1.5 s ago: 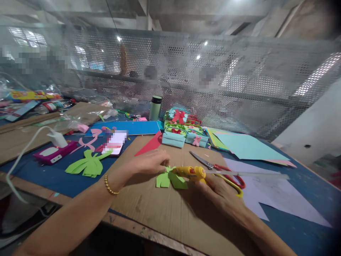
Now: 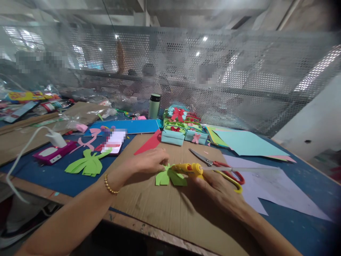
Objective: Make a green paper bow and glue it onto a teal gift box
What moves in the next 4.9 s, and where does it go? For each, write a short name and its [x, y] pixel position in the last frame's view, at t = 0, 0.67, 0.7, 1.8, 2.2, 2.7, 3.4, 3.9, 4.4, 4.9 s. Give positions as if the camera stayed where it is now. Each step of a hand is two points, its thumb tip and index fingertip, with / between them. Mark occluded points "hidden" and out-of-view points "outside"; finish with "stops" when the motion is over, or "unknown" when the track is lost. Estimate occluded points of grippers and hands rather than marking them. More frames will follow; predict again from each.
left hand: [165, 167]/[163, 168] [162, 164]/[165, 166] [162, 164]/[164, 166] [158, 177]/[162, 176] [158, 172]/[164, 168] [158, 172]/[166, 174] [167, 166]/[170, 166] [167, 167]/[170, 171] [168, 166]/[170, 171] [169, 165]/[172, 167]
right hand: [193, 176]/[196, 188] [193, 177]/[189, 181] [194, 177]/[190, 181] [196, 176]/[197, 184] [196, 176]/[191, 178] [197, 176]/[191, 180] [196, 176]/[191, 180] [197, 177]/[195, 184] [199, 175]/[200, 183] [197, 177]/[194, 182]

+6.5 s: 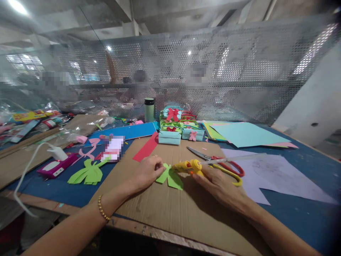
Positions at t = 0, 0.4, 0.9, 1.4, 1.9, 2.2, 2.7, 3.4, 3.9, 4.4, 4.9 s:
green paper bow: [169, 176] [169, 176] [169, 176] [168, 175] [168, 176] [168, 176] [168, 176] [171, 179] [168, 170] stops
yellow hot glue gun: [191, 167] [191, 168] [191, 168] [198, 163] [200, 162] [201, 160] [202, 159] [198, 165] [193, 167] stops
left hand: [163, 167]/[162, 171] [163, 166]/[162, 171] [163, 166]/[162, 171] [164, 167]/[166, 168] [168, 197]/[171, 192] [176, 185]/[180, 181] [181, 189]/[180, 192] [168, 174]/[174, 170] [163, 171]/[165, 173] [163, 170]/[167, 172] [166, 167]/[171, 170]
right hand: [194, 171]/[201, 182] [194, 172]/[199, 183] [193, 173]/[200, 184] [199, 169]/[200, 176] [200, 169]/[204, 178] [202, 167]/[207, 177] [204, 166]/[208, 175] [200, 172]/[205, 181] [195, 173]/[200, 183] stops

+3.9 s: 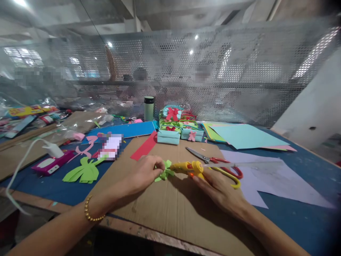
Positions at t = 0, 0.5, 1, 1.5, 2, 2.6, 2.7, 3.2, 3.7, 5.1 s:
left hand: [161, 171]/[163, 173] [161, 170]/[164, 172] [164, 167]/[169, 170] [165, 167]/[168, 169] [165, 168]/[169, 167] [165, 168]/[168, 167] [165, 167]/[167, 167] [164, 167]/[166, 167] [162, 161]/[164, 164] [165, 168]/[170, 165]

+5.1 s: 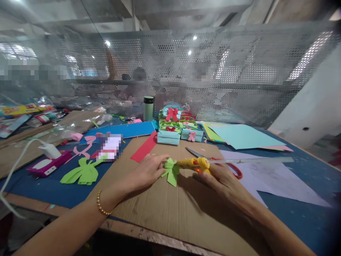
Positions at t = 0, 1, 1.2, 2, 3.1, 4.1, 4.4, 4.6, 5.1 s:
yellow hot glue gun: [197, 164] [200, 166] [197, 167] [196, 166] hidden [200, 158] [205, 154] [208, 151] [202, 145]
left hand: [166, 168]/[171, 166] [170, 182]/[165, 183] [169, 182]/[166, 184] [172, 186]/[172, 183] [172, 186]/[173, 184] [173, 190]/[176, 185] [174, 187]/[176, 184] [169, 163]/[172, 163] [169, 166]/[173, 165]

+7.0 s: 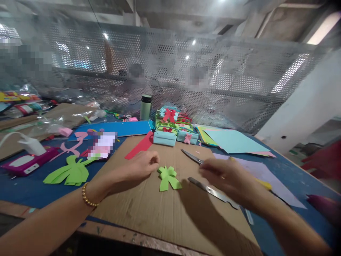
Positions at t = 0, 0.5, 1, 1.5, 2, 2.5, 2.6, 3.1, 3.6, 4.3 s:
green paper bow: [169, 178] [166, 176] [172, 165] [174, 171] [173, 174] [172, 174] [172, 173] [171, 173] [170, 172] [173, 174]
left hand: [156, 165]/[155, 168] [162, 157]/[157, 161] [172, 167]/[171, 164] [172, 170]/[172, 170] [176, 172]/[173, 176] [173, 172]/[172, 175] stops
right hand: [205, 169]/[205, 174] [173, 174]/[176, 177] [177, 164]/[182, 169] [180, 161]/[177, 164] [180, 163]/[175, 165] [181, 167]/[172, 166] [183, 169]/[172, 166] [185, 170]/[172, 166] [183, 169]/[172, 166] [180, 166]/[175, 165]

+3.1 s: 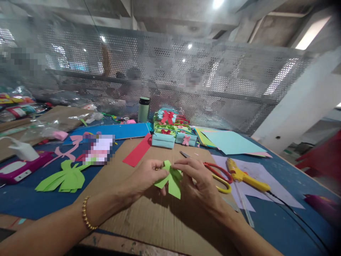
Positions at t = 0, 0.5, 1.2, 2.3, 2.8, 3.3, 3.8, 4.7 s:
green paper bow: [170, 177] [170, 176] [173, 178] [173, 180] [169, 176] [170, 176] [171, 176] [175, 163]
left hand: [171, 173]/[172, 180] [171, 173]/[172, 178] [172, 175]/[172, 179] [171, 179]/[170, 185] [174, 173]/[170, 177] [173, 174]/[172, 177] [172, 175]/[172, 177] [176, 170]/[174, 167]
right hand: [185, 173]/[171, 169] [182, 172]/[171, 169] [180, 169]/[174, 168] [182, 173]/[176, 175] [184, 175]/[172, 173] [185, 176]/[172, 172] [186, 175]/[172, 172] [178, 168]/[181, 173]

